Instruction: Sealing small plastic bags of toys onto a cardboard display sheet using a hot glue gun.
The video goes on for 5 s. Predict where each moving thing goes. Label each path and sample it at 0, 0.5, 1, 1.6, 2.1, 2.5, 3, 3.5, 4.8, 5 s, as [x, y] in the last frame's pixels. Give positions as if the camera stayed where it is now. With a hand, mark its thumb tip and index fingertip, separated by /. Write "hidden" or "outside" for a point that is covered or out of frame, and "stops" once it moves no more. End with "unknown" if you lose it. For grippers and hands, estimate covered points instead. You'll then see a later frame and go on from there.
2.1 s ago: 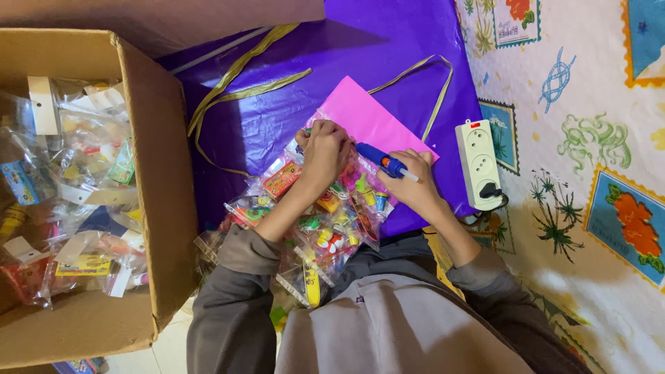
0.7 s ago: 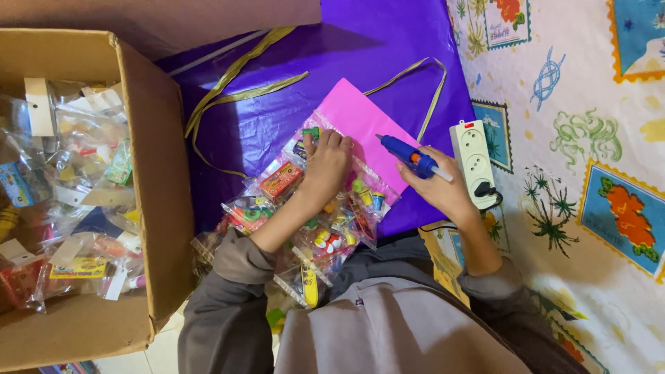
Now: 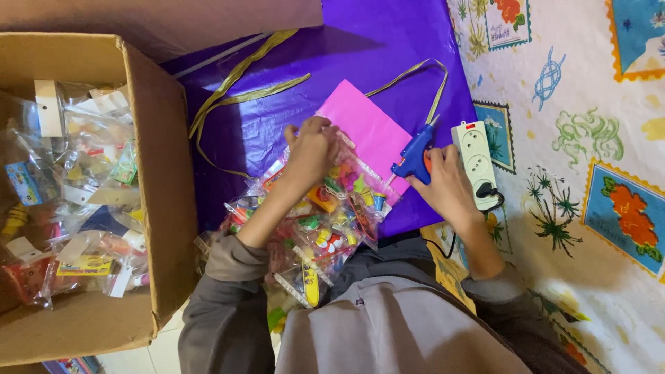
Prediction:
left hand: [339, 145]/[339, 133] [329, 131]/[325, 122] [331, 133]/[326, 124] [335, 127]/[325, 121] [286, 127]/[284, 121] [238, 179]/[230, 161] [76, 318]/[54, 307] [105, 321]/[126, 335] [102, 330]/[125, 340] [101, 329]/[124, 340]
right hand: [413, 181]/[430, 158] [362, 151]/[352, 132] [366, 164]/[354, 149] [371, 169]/[362, 155] [364, 160]/[363, 156] [343, 152]/[338, 146] [210, 217]/[198, 213] [119, 283]/[114, 280] [158, 255]/[154, 249] [153, 264]/[154, 260]

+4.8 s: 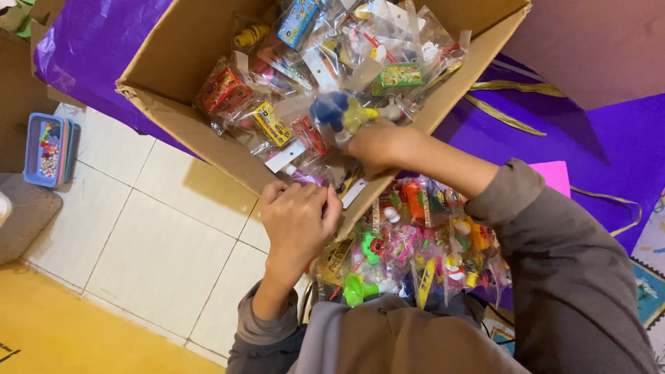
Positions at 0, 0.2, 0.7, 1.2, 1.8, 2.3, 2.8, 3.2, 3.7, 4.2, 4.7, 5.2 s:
bagged blue and orange toy: hidden hidden [371, 142] [500, 222] [512, 220] [499, 202] [389, 141] [335, 178] stops
bagged red and yellow toy with white header card: hidden hidden hidden hidden hidden hidden hidden hidden hidden hidden [302, 75] [435, 105]
left hand: [321, 182]/[317, 205] [322, 182]/[319, 204] [327, 178]/[324, 186] [480, 253]/[472, 178] [510, 235]/[512, 204] [473, 214]/[499, 185] [306, 163]/[307, 149] [313, 163]/[309, 162] [315, 162]/[310, 167] [310, 162]/[307, 165] [310, 159]/[309, 165] [317, 166]/[313, 144]
right hand: [343, 155]/[338, 148] [336, 160]/[333, 156] [379, 121]/[362, 124] [520, 194]/[503, 188] [558, 220]/[549, 213] [540, 214]/[531, 204] [431, 148]/[417, 130] [366, 134]/[346, 127] [333, 108]/[336, 110] [323, 87]/[324, 73] [321, 87]/[321, 88] [461, 86]/[462, 72]

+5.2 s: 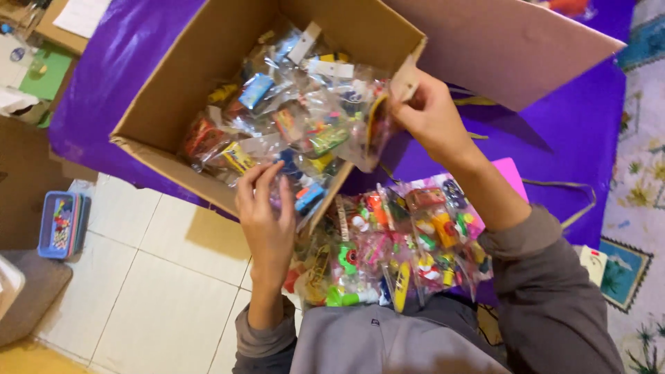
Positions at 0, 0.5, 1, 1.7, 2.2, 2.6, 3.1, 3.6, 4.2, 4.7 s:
blue hot glue gun: [616, 241] [616, 241] [571, 244] [626, 258] [577, 231] [554, 227] [544, 228] [549, 229] [550, 233] [560, 234]
bagged red and yellow toy with white header card: [376, 123] [464, 238] [477, 201] [471, 217] [465, 228] [456, 231] stops
left hand: [287, 182]/[281, 164] [468, 226]/[470, 220] [479, 177]/[479, 179] [489, 194]/[488, 189] [496, 204]/[492, 197] [483, 214]/[478, 205] [476, 217]/[473, 207] [478, 218]/[475, 207] [475, 217]/[474, 208] [481, 213]/[479, 207]
right hand: [392, 105]/[390, 95] [481, 243]/[473, 232] [522, 268]/[548, 250] [553, 256]/[552, 257] [523, 235]/[527, 235] [507, 240]/[516, 241] [500, 242]/[511, 246] [501, 240]/[513, 248] [501, 243]/[514, 253] [511, 244]/[521, 257]

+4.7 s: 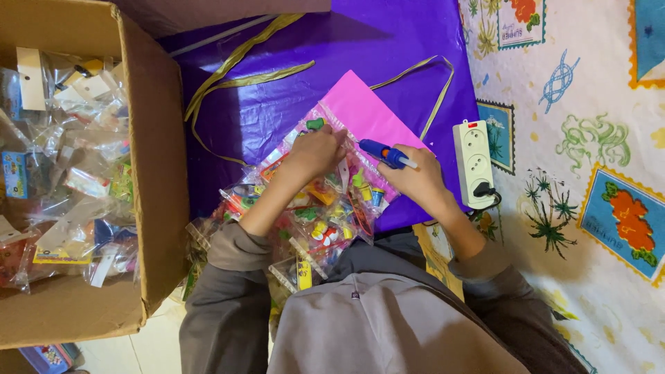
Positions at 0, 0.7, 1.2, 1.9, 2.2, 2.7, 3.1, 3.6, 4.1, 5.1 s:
blue hot glue gun: [382, 154] [392, 144] [388, 148] [382, 149] [383, 150] [382, 149] [384, 149] [391, 146] [395, 142] [398, 172]
bagged red and yellow toy with white header card: [335, 179] [352, 164] [356, 167] [355, 169] [355, 168] [355, 168] [358, 168] [362, 167] [361, 166] [347, 171]
left hand: [342, 147]/[344, 137] [351, 136]/[344, 120] [347, 146]/[353, 134] [346, 143]/[345, 137] [347, 143]/[344, 139] [356, 157]/[348, 145] [365, 161]/[351, 147] [383, 180]/[352, 147] [368, 178]/[352, 145] [355, 138]/[352, 149]
right hand: [379, 165]/[394, 171] [379, 164]/[381, 157] [381, 164]/[384, 158] [378, 163]/[383, 156] [377, 164]/[384, 156] [377, 163]/[384, 156] [377, 164]/[384, 157] [380, 162]/[384, 156] [379, 158]/[383, 151] [395, 182]/[403, 181]

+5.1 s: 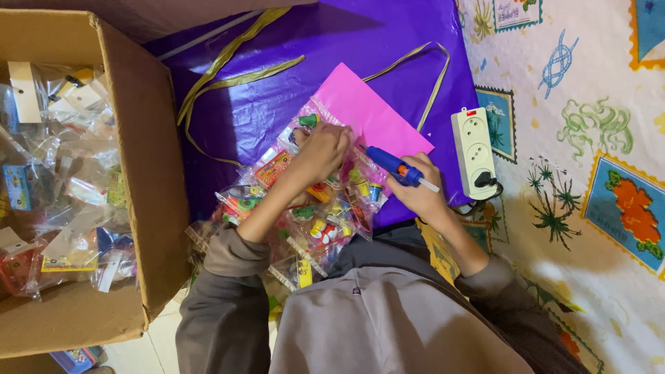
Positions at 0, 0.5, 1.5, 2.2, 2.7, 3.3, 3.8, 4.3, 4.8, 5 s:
blue hot glue gun: [394, 166] [385, 156] [385, 156] [385, 154] [440, 133] [419, 152] [388, 154] stops
right hand: [391, 177]/[400, 175] [376, 166]/[391, 165] [379, 166]/[391, 168] [381, 166]/[393, 171] [420, 159]/[420, 134] [408, 158]/[407, 171] [379, 164]/[393, 162] stops

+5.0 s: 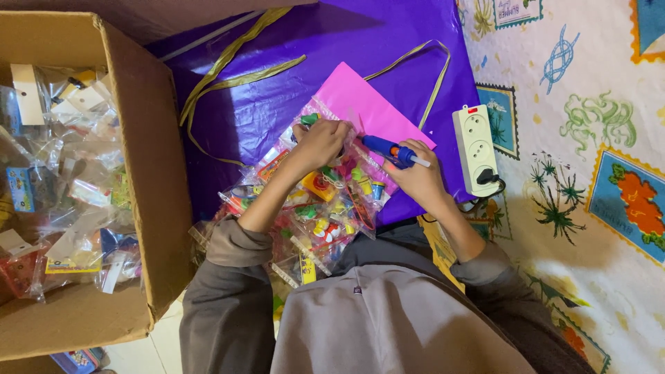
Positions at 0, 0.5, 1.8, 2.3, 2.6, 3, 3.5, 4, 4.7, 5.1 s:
blue hot glue gun: [389, 152] [385, 159] [417, 155] [421, 156] [422, 158] [393, 159] [391, 155] [392, 155] [416, 155] [418, 156]
bagged red and yellow toy with white header card: [339, 160] [343, 164] [361, 157] [365, 159] [355, 161] [347, 161] [345, 161] [346, 163] [364, 158] [365, 159]
left hand: [344, 124]/[345, 145] [353, 132]/[352, 139] [364, 169]/[351, 137] [364, 156]/[356, 143] [360, 145]/[352, 144] [352, 139]/[348, 142] [354, 135]/[346, 142] [354, 138]/[348, 142] [364, 167]/[357, 141] [366, 163]/[356, 142]
right hand: [384, 161]/[396, 157] [387, 177]/[395, 161] [409, 163]/[420, 167] [415, 162]/[422, 170] [416, 165]/[423, 170] [391, 170]/[399, 165] [389, 164]/[398, 161] [386, 164]/[399, 162] [410, 165]/[420, 169] [414, 164]/[419, 171]

